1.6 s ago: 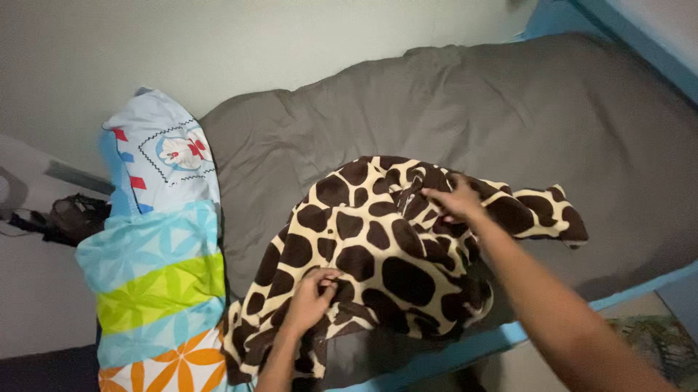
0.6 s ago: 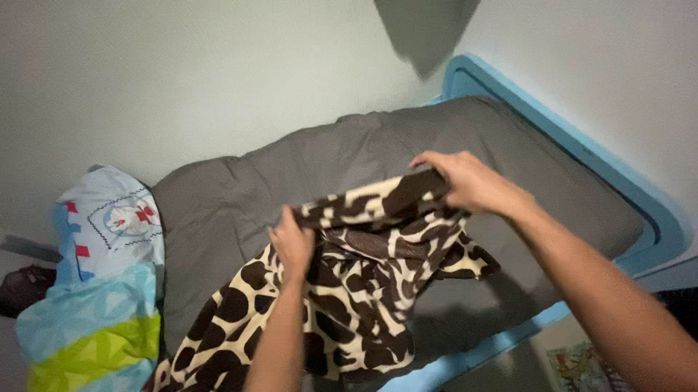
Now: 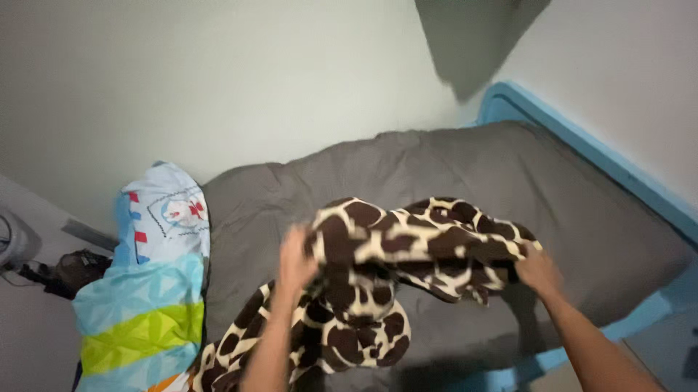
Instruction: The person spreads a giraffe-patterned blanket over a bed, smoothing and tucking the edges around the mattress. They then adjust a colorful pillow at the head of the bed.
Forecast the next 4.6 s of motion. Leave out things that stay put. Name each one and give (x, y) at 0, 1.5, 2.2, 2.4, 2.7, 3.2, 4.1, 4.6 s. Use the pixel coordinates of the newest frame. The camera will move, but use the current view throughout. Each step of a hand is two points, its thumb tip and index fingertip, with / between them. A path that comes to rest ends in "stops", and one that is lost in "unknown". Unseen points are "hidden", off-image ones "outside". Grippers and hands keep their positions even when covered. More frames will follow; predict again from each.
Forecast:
giraffe-patterned blanket: (360, 278) (368, 270) (311, 177) (317, 138) (357, 212) (380, 245) (382, 276) (382, 276)
left hand: (316, 251)/(312, 225) (250, 311)/(237, 312) (125, 242)/(117, 238) (95, 217)/(93, 210) (163, 252)/(158, 246) (271, 322)/(261, 319) (351, 276)/(351, 271) (404, 289)/(404, 281)
right hand: (520, 264)/(525, 249) (540, 256)/(527, 249) (607, 13)/(589, 14) outside (581, 152)/(569, 151) (567, 251)/(570, 253) (494, 221)/(491, 214) (476, 197)/(470, 196)

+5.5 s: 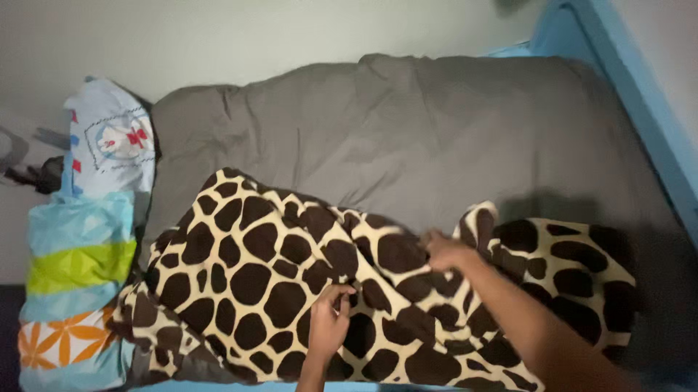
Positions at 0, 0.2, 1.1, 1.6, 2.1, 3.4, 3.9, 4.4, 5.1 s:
giraffe-patterned blanket: (365, 294) (369, 299) (374, 293) (369, 294) (375, 264) (370, 221) (387, 131) (390, 146) (397, 149)
left hand: (344, 299)/(351, 291) (359, 283)/(364, 269) (363, 261)/(354, 232) (359, 278)/(359, 262) (322, 186)/(316, 189) (395, 137)/(383, 100) outside (355, 7)/outside (321, 159)/(331, 165)
right hand: (436, 260)/(421, 234) (448, 270)/(447, 265) (436, 277)/(434, 265) (471, 256)/(451, 233) (482, 197)/(457, 171) (390, 54)/(400, 62) outside (491, 64)/(509, 39) outside

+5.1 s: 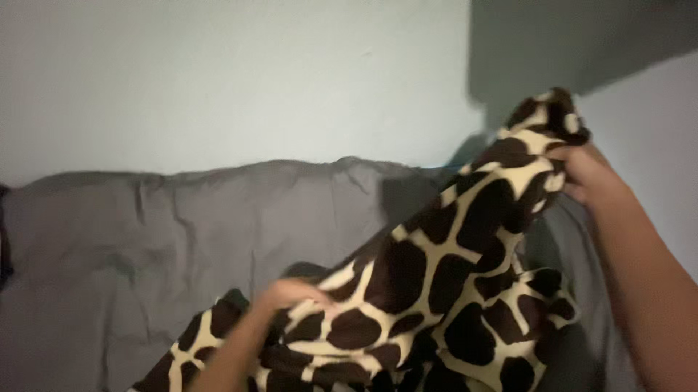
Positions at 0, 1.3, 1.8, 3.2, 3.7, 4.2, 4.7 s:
giraffe-patterned blanket: (425, 294) (369, 326) (327, 378) (190, 304) (197, 274) (242, 279) (242, 279)
left hand: (339, 299)/(344, 301) (273, 273)/(278, 251) (293, 259)/(290, 228) (68, 215)/(66, 208) (129, 192)/(119, 177) (175, 234)/(166, 236) (143, 267)/(131, 280)
right hand: (543, 154)/(538, 147) (420, 210)/(415, 199) (328, 277)/(318, 229) (337, 198)/(351, 188) (268, 203)/(288, 174) (214, 224)/(227, 208) (209, 242)/(223, 231)

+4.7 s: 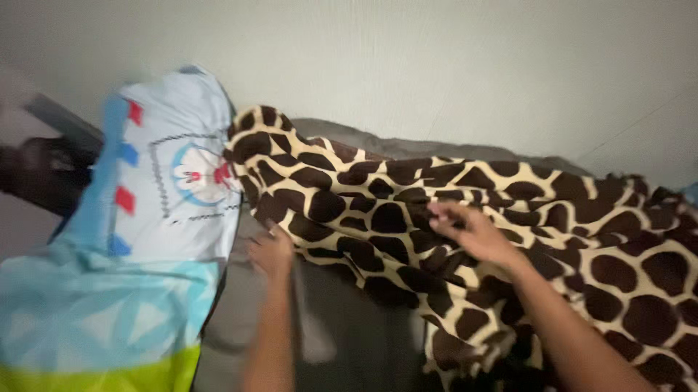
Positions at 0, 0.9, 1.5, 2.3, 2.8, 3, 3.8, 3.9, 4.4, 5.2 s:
giraffe-patterned blanket: (469, 256) outside outside (505, 380) outside outside outside outside outside (571, 354)
left hand: (277, 221)/(257, 231) outside outside outside (176, 353)/(183, 349) outside/(41, 385) (119, 387)/(100, 382) outside outside outside
right hand: (432, 223)/(430, 208) outside outside outside outside outside outside outside outside outside

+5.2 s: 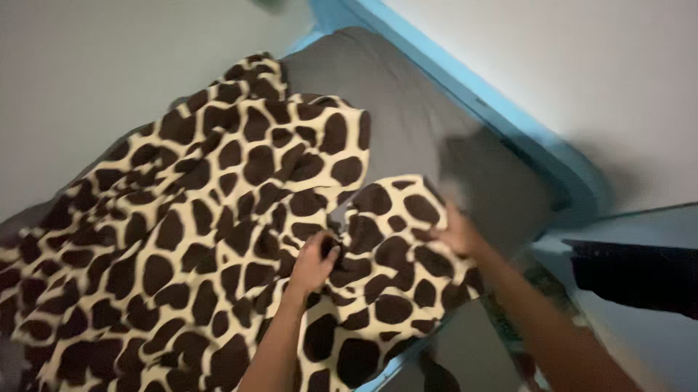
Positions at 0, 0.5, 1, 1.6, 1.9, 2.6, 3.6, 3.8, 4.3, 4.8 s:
giraffe-patterned blanket: (224, 245) (254, 224) (279, 221) (259, 254) (259, 254) (245, 257) (246, 268) (245, 276) (185, 301) (67, 389)
left hand: (333, 251)/(323, 229) (335, 208)/(329, 204) (410, 146)/(430, 115) (289, 264)/(288, 254) (322, 350)/(300, 325) (323, 375)/(312, 347) outside outside outside outside
right hand: (422, 231)/(434, 203) (525, 253)/(536, 239) (492, 230)/(512, 206) (490, 236)/(514, 219) (487, 267)/(505, 246) (442, 284)/(432, 272) (424, 268)/(420, 252) (437, 276)/(435, 263) outside outside

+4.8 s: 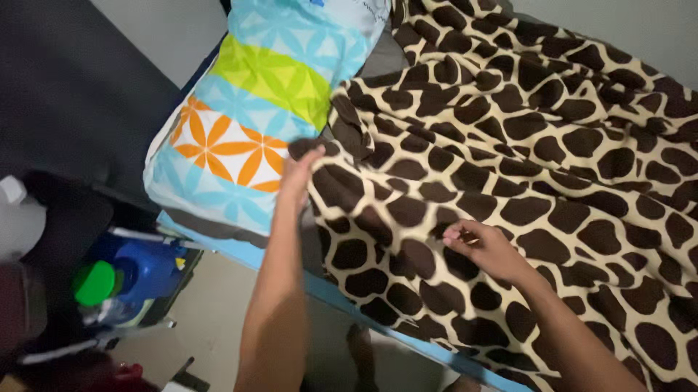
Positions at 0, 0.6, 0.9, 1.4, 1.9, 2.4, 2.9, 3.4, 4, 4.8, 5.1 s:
giraffe-patterned blanket: (513, 180) (515, 177) (504, 174) (553, 224) (553, 224) (564, 219) (602, 248) (676, 246) (614, 190) (624, 194) (620, 190)
left hand: (320, 154)/(318, 148) (342, 159)/(328, 135) (311, 107)/(311, 92) (387, 219)/(386, 190) (463, 268)/(463, 251) (529, 288)/(519, 274) (613, 279)/(612, 264) outside outside outside (647, 152)/(653, 124)
right hand: (446, 243)/(445, 239) (443, 224)/(445, 225) (464, 232)/(464, 232) (554, 275)/(551, 271) (661, 367)/(652, 364) outside outside outside outside outside outside

